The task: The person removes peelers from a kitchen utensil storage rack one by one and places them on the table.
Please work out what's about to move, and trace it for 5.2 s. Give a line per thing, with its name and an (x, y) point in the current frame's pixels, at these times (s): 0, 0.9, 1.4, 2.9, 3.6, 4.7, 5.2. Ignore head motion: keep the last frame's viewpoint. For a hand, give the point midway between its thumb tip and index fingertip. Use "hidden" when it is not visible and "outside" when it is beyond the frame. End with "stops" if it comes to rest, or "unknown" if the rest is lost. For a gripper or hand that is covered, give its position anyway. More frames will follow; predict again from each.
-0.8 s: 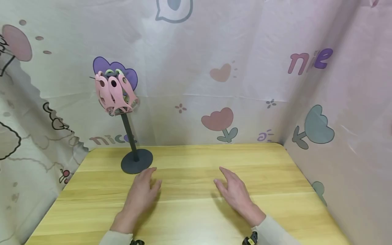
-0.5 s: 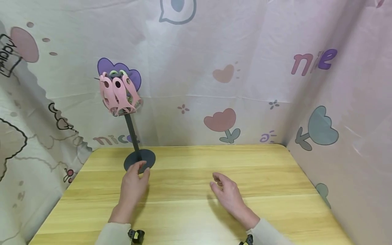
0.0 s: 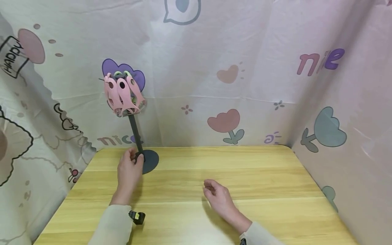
dark gray utensil rack with hanging peelers: (132, 120) (132, 121) (133, 122) (137, 123) (152, 126) (178, 137) (193, 143)
pink peeler: (136, 92) (136, 93) (135, 93) (140, 94) (160, 98) (190, 108) (208, 114)
left hand: (132, 152) (133, 138) (135, 136) (140, 136) (155, 141) (179, 153) (195, 160)
right hand: (200, 187) (194, 191) (194, 191) (193, 192) (194, 191) (196, 189) (198, 186)

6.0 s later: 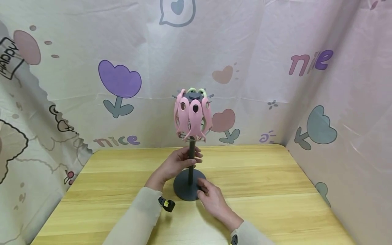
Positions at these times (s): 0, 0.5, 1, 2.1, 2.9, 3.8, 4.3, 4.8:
dark gray utensil rack with hanging peelers: (192, 144) (197, 140) stops
left hand: (194, 158) (198, 154) (200, 152) stops
right hand: (194, 186) (197, 182) (200, 181) (198, 181) (199, 178) (204, 168) (205, 166) (206, 163)

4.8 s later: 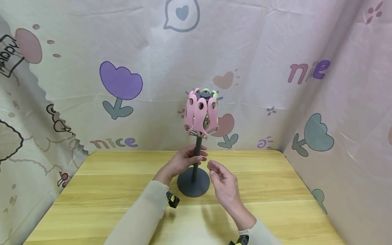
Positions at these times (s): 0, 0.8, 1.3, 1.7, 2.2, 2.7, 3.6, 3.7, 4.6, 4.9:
right hand: (206, 167) (209, 143) (209, 126) (211, 120) (209, 120) (209, 121) (212, 121) (212, 121) (214, 121) (217, 121)

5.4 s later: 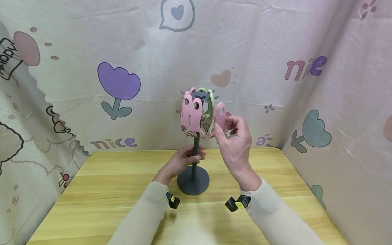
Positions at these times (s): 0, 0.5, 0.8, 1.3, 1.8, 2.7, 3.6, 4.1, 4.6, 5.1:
pink peeler: (220, 120) (227, 126) (228, 133) (224, 147) (220, 158) (217, 164) (217, 168) stops
right hand: (217, 123) (223, 128) (226, 135) (222, 149) (218, 159) (216, 166) stops

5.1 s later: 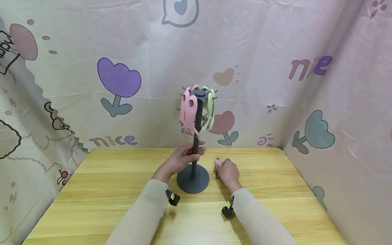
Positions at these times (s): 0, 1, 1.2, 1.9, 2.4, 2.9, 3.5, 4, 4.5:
right hand: (216, 168) (216, 169) (216, 170) (217, 164) (217, 150) (215, 136) (211, 126) (205, 116) (203, 115)

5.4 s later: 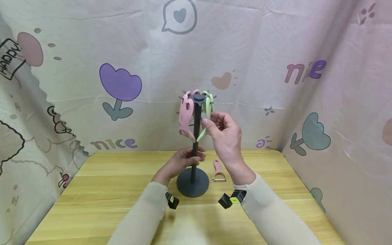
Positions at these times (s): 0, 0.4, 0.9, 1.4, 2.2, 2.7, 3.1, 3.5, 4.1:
light green peeler: (208, 118) (210, 118) (213, 120) (218, 126) (223, 137) (223, 142) (224, 146) (226, 151) (231, 163)
right hand: (203, 117) (206, 117) (208, 118) (214, 124) (220, 135) (219, 141) (221, 146) (223, 151) (229, 161)

